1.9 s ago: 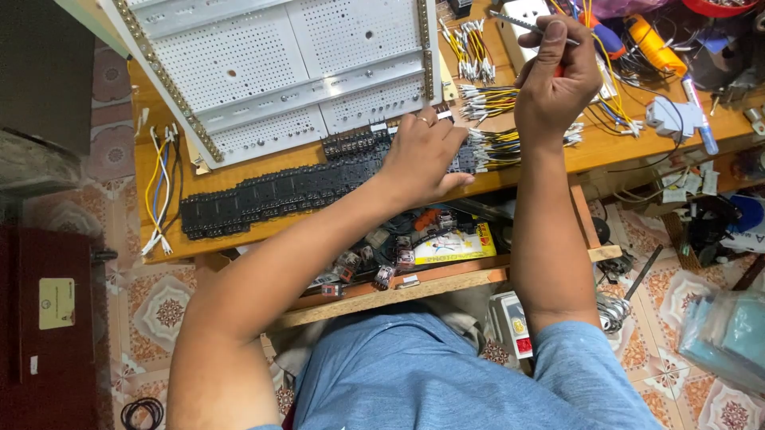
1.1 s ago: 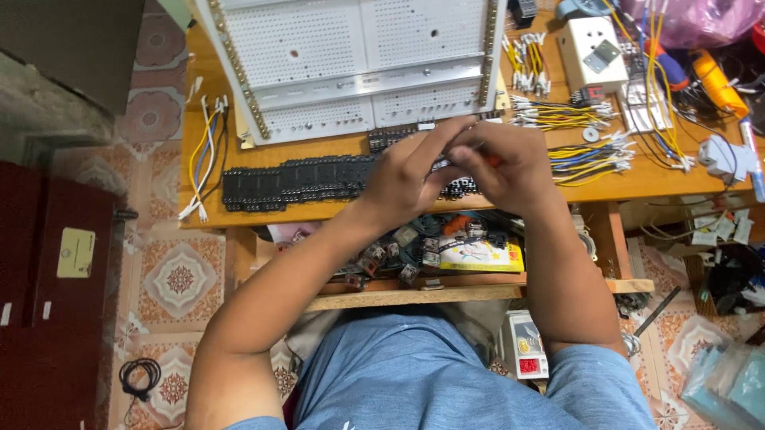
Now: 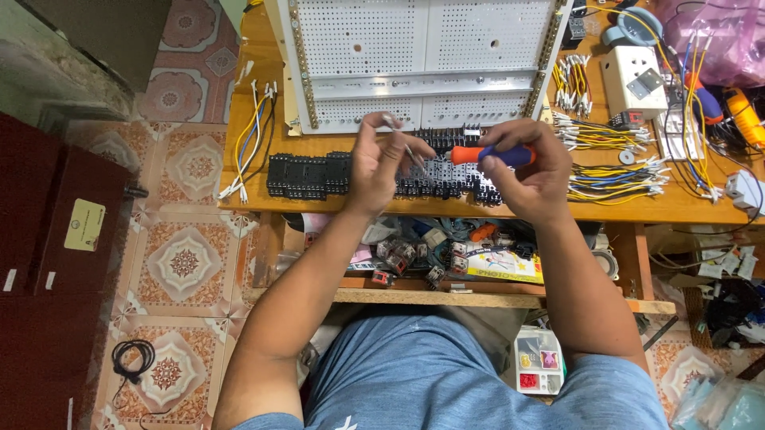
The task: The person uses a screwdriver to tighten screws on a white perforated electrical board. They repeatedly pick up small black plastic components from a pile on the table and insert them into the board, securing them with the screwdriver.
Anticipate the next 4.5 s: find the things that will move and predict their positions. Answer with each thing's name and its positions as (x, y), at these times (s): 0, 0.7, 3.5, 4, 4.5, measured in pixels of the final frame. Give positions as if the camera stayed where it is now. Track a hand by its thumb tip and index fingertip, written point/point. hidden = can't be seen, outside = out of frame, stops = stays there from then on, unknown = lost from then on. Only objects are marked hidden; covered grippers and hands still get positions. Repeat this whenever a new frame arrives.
orange and blue screwdriver: (496, 155) (489, 152) hidden hidden (661, 3)
metal screwdriver shaft: (409, 150) (404, 136) hidden hidden hidden
left hand: (398, 137)/(397, 123) (381, 127)/(372, 124) (394, 143)/(383, 128) (398, 137)/(391, 126) (408, 138)/(410, 134)

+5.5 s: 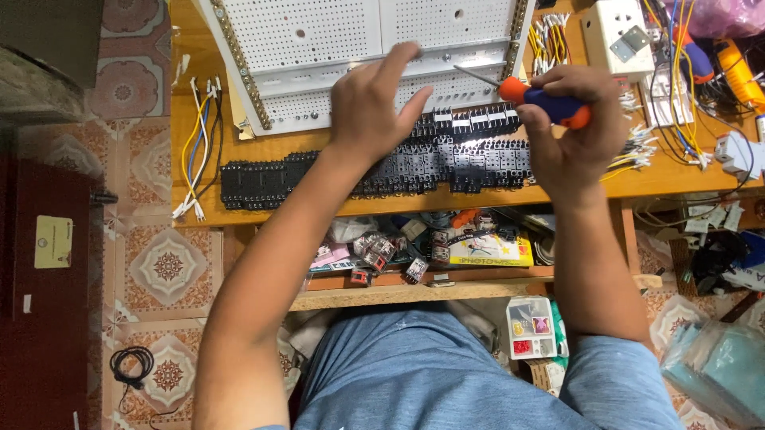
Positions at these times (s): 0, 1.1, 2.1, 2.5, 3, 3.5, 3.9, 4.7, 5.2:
orange and blue screwdriver: (544, 102) (525, 95) (483, 95) (485, 95) (492, 92) (479, 95) (488, 97) stops
metal screwdriver shaft: (476, 75) (469, 72) (458, 75) (458, 78) (455, 75) (456, 81) stops
left hand: (432, 91)/(422, 60) (445, 80)/(442, 49) (445, 79)/(446, 48) (444, 77)/(444, 48) (442, 74)/(450, 45) (452, 70)/(461, 46) (429, 58)/(446, 65) (440, 56)/(455, 62) (440, 56)/(457, 59)
right hand: (531, 105)/(558, 90) (509, 92)/(531, 82) (469, 120)/(474, 105) (470, 116)/(475, 99) (452, 118)/(469, 94) (467, 121)/(469, 99) (454, 123)/(467, 102) (482, 116)/(477, 105) (471, 123)/(473, 104)

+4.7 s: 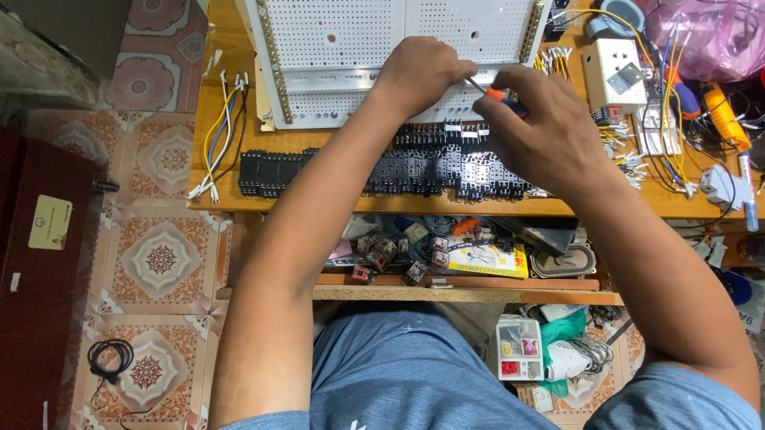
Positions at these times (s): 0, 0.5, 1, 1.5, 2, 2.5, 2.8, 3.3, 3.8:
orange and blue screwdriver: (504, 100) (503, 102) (510, 101) (518, 100) (498, 94) (501, 93) (580, 112) (595, 131) (593, 127)
metal screwdriver shaft: (476, 84) (473, 85) (475, 83) (479, 84) (479, 83) (480, 83) (509, 79) (527, 99) (526, 100)
left hand: (454, 67)/(467, 73) (454, 67)/(469, 71) (453, 66)/(467, 71) (451, 64)/(470, 69) (450, 65)/(468, 69) (453, 67)/(468, 70) (452, 64)/(450, 81) (448, 75)/(453, 75) (459, 73)/(456, 71)
right hand: (491, 116)/(488, 104) (481, 123)/(485, 104) (478, 109)/(499, 100) (486, 106)/(505, 100) (487, 122)/(499, 102) (508, 113)/(505, 99) (579, 103)/(588, 107) (603, 126)/(612, 131) (601, 124)/(611, 123)

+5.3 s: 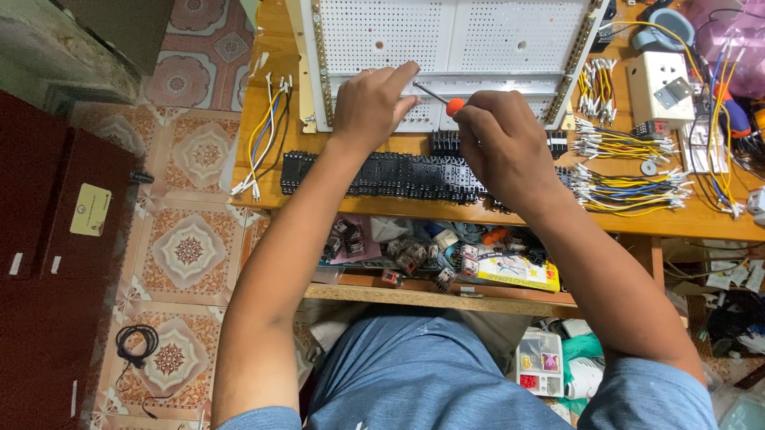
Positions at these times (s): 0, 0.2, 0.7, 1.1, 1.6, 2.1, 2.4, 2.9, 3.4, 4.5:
orange and blue screwdriver: (459, 109) (439, 113) hidden hidden hidden (428, 112) (434, 113) (437, 116) (462, 102) (653, 160)
metal screwdriver shaft: (430, 93) (422, 95) hidden hidden hidden (417, 88) (420, 87) (424, 85) (430, 83) (568, 150)
slotted metal DIN rail: (442, 86) (444, 86) (443, 87) (442, 85) (443, 86) (444, 85) (444, 84) (443, 86) (456, 68) (461, 168)
left hand: (420, 104)/(415, 76) (421, 104)/(415, 78) (410, 91)/(414, 71) (416, 86)/(412, 71) (410, 87)/(413, 66) (418, 89)/(412, 66) (418, 92)/(411, 68) (421, 97)/(413, 68) (426, 92)/(417, 62) (458, 184)/(454, 141)
right hand: (465, 119)/(459, 111) (439, 130)/(437, 118) (406, 136)/(406, 111) (425, 124)/(401, 118) (409, 142)/(409, 115) (419, 138)/(415, 108) (414, 137)/(410, 114) (416, 134)/(414, 116) (458, 126)/(454, 114) (655, 159)/(692, 153)

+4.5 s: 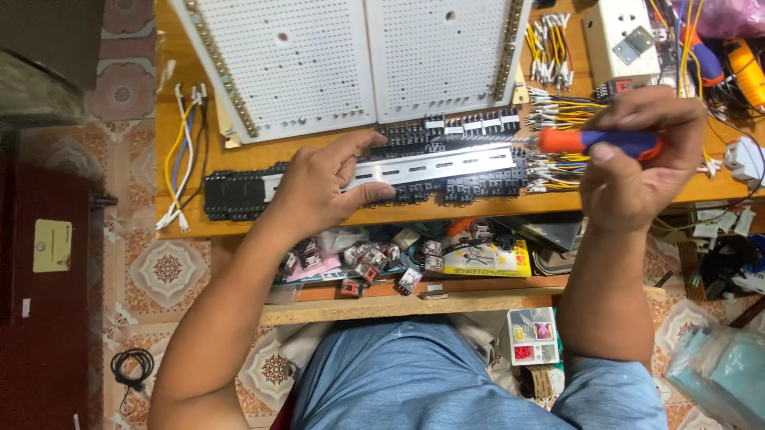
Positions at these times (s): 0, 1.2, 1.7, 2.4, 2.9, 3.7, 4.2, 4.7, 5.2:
orange and blue screwdriver: (598, 143) (595, 134) (637, 107) (660, 100) (643, 102) (628, 105) (698, 97) (678, 100) (668, 99)
metal screwdriver shaft: (504, 140) (500, 136) (531, 94) (555, 71) (540, 78) (540, 76) (598, 47) (587, 50) (569, 56)
slotted metal DIN rail: (392, 173) (397, 164) (392, 168) (366, 81) (371, 79) (373, 80) (379, 24) (315, 64) (324, 66)
left hand: (389, 193)/(382, 142) (399, 199)/(387, 160) (389, 192)/(380, 157) (371, 99)/(365, 59) (376, 96)/(370, 58) (375, 96)/(370, 57) (367, 46)/(341, 50) (294, 44)/(293, 32) (325, 54)/(287, 67)
right hand: (599, 143)/(640, 131) (579, 143)/(589, 130) (631, 109)/(645, 96) (654, 100)/(672, 90) (636, 104)/(653, 90) (614, 99)/(630, 96) (687, 97)/(714, 92) (671, 101)/(689, 96) (658, 102)/(675, 92)

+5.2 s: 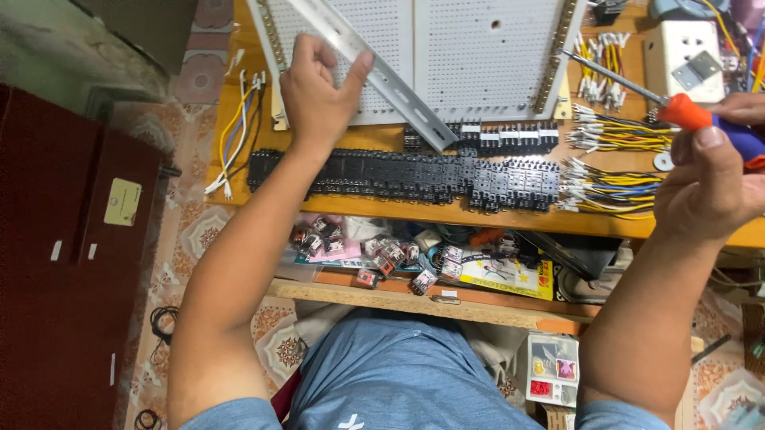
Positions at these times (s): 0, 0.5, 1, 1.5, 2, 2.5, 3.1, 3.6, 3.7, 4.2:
orange and blue screwdriver: (717, 129) (708, 130) (709, 128) (702, 131) (690, 131) (686, 132) (633, 134) (623, 134) stops
metal screwdriver shaft: (613, 76) (608, 81) (604, 81) (595, 85) (585, 88) (582, 89) (561, 98) stops
slotted metal DIN rail: (368, 64) (357, 70) (381, 74) (406, 85) (410, 86) stops
left hand: (370, 53)/(335, 62) (351, 81)/(371, 54) (392, 94)/(381, 58) (422, 103)/(411, 68) (432, 106)/(422, 69) stops
right hand: (706, 131)/(727, 123) (698, 128)/(724, 125) (700, 129)/(730, 126) (693, 128)/(721, 126) (678, 126)/(704, 125) (674, 127)/(699, 124) (626, 131)/(641, 129) (617, 130)/(626, 127) stops

